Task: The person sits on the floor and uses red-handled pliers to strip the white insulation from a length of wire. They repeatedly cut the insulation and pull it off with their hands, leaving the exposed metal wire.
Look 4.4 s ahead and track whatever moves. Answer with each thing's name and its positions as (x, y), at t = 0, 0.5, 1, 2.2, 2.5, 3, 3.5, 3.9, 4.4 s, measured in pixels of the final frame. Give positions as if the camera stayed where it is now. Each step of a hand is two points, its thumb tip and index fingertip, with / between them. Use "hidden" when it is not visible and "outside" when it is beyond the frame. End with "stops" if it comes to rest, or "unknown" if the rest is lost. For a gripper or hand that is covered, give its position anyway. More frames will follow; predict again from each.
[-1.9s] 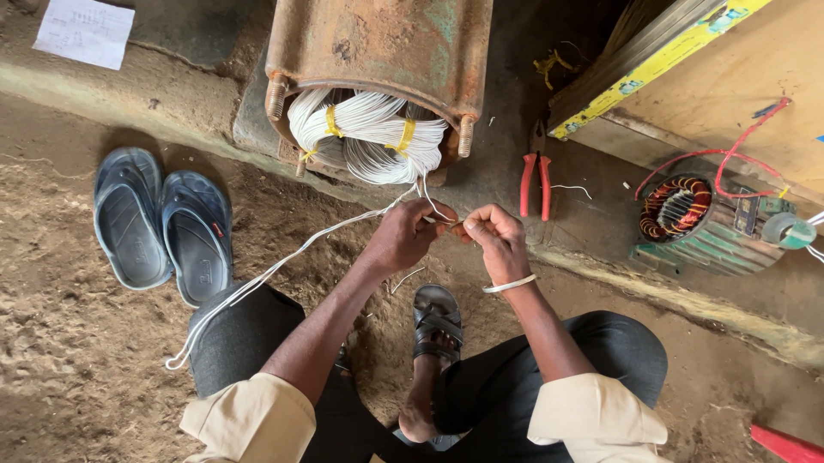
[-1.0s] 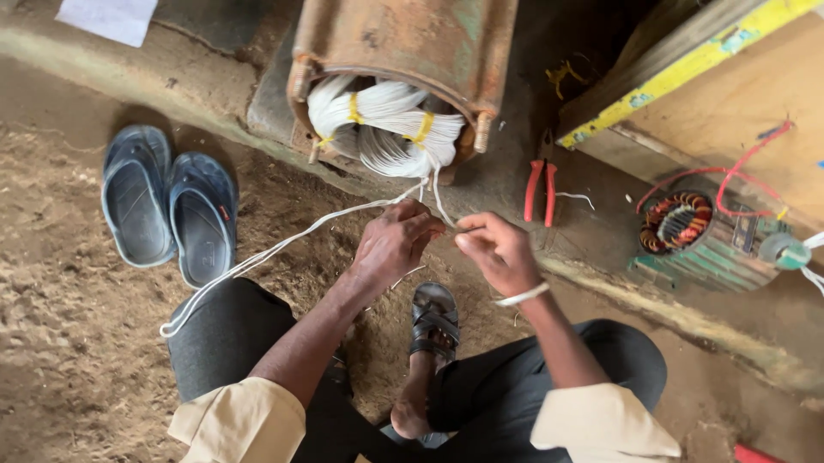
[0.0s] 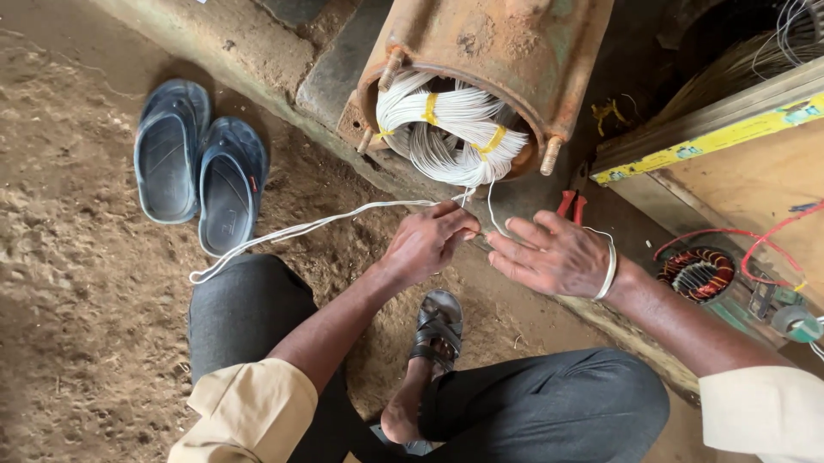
white insulated wire: (350, 215) (354, 204) (353, 204) (360, 208) (357, 207) (365, 209) (365, 205) (363, 202) (365, 213)
left hand: (459, 233)/(472, 226) (454, 216)/(459, 213) (456, 215)/(462, 211) (468, 237)/(471, 230) (475, 238)/(479, 231) (478, 231)/(487, 227) (483, 232)/(498, 223) (483, 228)/(490, 228) (482, 231)/(486, 229)
right hand: (517, 263)/(498, 250) (505, 242)/(498, 232) (503, 237)/(496, 235) (501, 236)/(492, 242) (502, 243)/(499, 242) (487, 247)/(487, 243) (508, 238)/(490, 240) stops

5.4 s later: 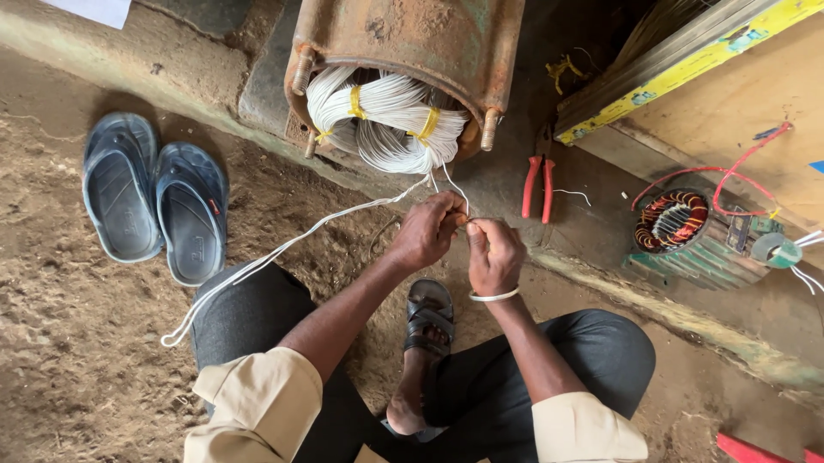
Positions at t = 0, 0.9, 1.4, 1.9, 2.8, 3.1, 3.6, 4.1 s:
red-handled pliers: (539, 168) (539, 168) (539, 168) (539, 168) (541, 164) (539, 191) (480, 312) (476, 294)
right hand: (473, 223)/(473, 223) (478, 226)/(475, 228) (475, 237)/(485, 228) (470, 231)/(485, 218) (514, 200)/(533, 194) (529, 203)/(530, 189) (481, 345)/(470, 346) (478, 335)/(465, 334)

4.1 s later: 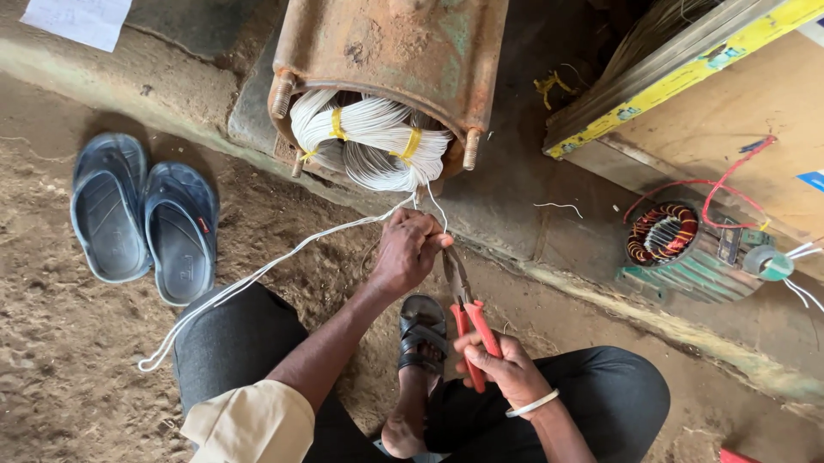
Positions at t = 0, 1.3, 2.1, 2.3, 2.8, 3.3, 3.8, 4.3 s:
red-handled pliers: (466, 309) (474, 334) (473, 305) (463, 318) (477, 315) (468, 315) (471, 325) (473, 313)
right hand: (471, 349)/(459, 349) (473, 372)/(475, 349) (475, 352)/(491, 331) (472, 353)/(461, 339) (475, 356)/(492, 332) (482, 354)/(466, 347) (470, 370)/(485, 345) (468, 353)/(480, 344)

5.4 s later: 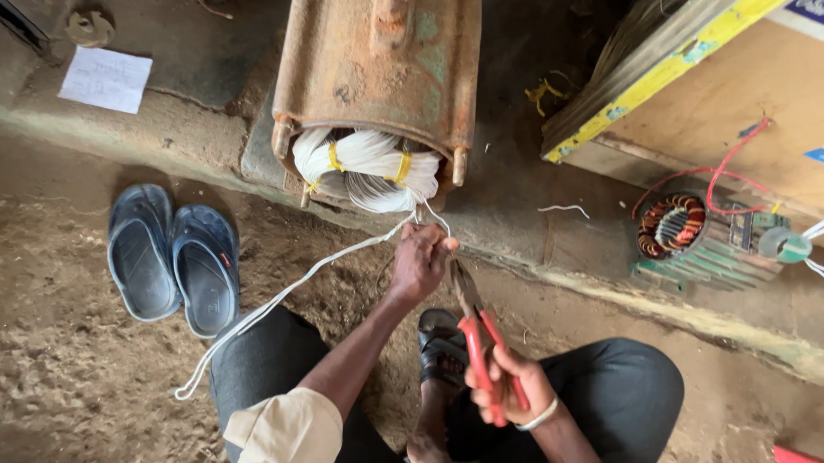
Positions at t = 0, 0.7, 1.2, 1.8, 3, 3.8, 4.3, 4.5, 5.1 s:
red-handled pliers: (475, 320) (457, 304) (445, 293) (446, 290) (452, 284) (450, 283) (450, 281) stops
left hand: (453, 239)/(442, 249) (443, 244)/(438, 246) (446, 236)/(438, 228) (452, 232)/(434, 232) (455, 229)/(442, 230) (452, 228)/(440, 228) (454, 226)/(442, 231) (455, 228)/(442, 231) (457, 231)/(449, 236)
right hand: (492, 351)/(482, 371) (465, 334)/(442, 321) (445, 317)/(425, 307) (437, 315)/(426, 302) (438, 314)/(434, 296) (437, 316)/(430, 297) (434, 306)/(429, 308) (421, 318)/(425, 303) (434, 319)/(441, 305)

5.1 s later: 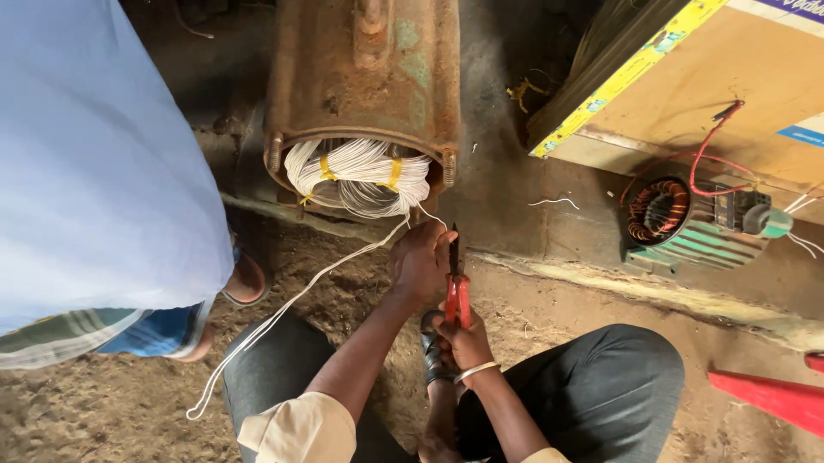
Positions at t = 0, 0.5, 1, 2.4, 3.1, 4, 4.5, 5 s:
red-handled pliers: (456, 283) (458, 285) (452, 307) (529, 278) (483, 302) (473, 303) (464, 322) (468, 309)
left hand: (451, 235)/(443, 240) (452, 235)/(443, 241) (452, 234)/(441, 240) (443, 239)/(427, 243) (432, 242)/(428, 240) (437, 241)/(425, 248) stops
right hand: (437, 323)/(443, 308) (445, 327)/(438, 301) (448, 344)/(435, 331) (508, 308)/(494, 314) (488, 349)/(495, 307) (482, 347)/(489, 326) (483, 368)/(463, 360) (467, 350)/(480, 319)

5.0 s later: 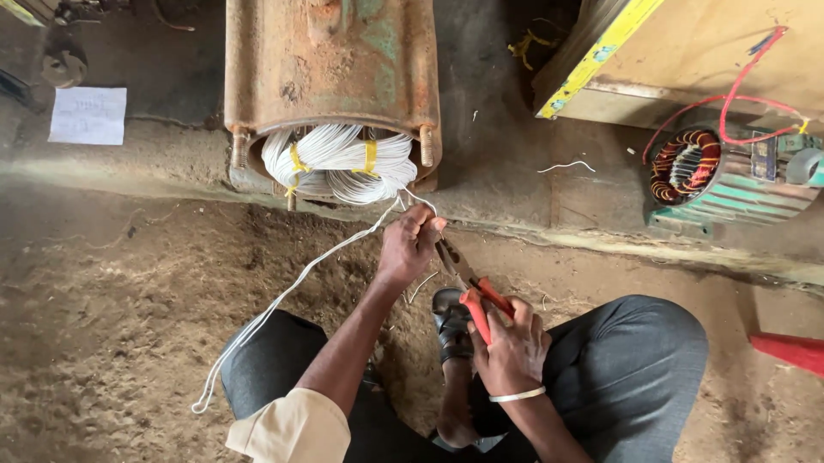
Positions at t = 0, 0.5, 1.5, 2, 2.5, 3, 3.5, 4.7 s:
red-handled pliers: (472, 289) (457, 300) (478, 289) (463, 294) (482, 287) (481, 289) (482, 303) (458, 289)
right hand: (473, 331)/(484, 299) (484, 344)/(459, 335) (480, 335)/(486, 296) (491, 336)/(461, 330) (484, 329)/(495, 301) (474, 337)/(479, 331) (481, 345)/(489, 316) (479, 333)/(467, 327)

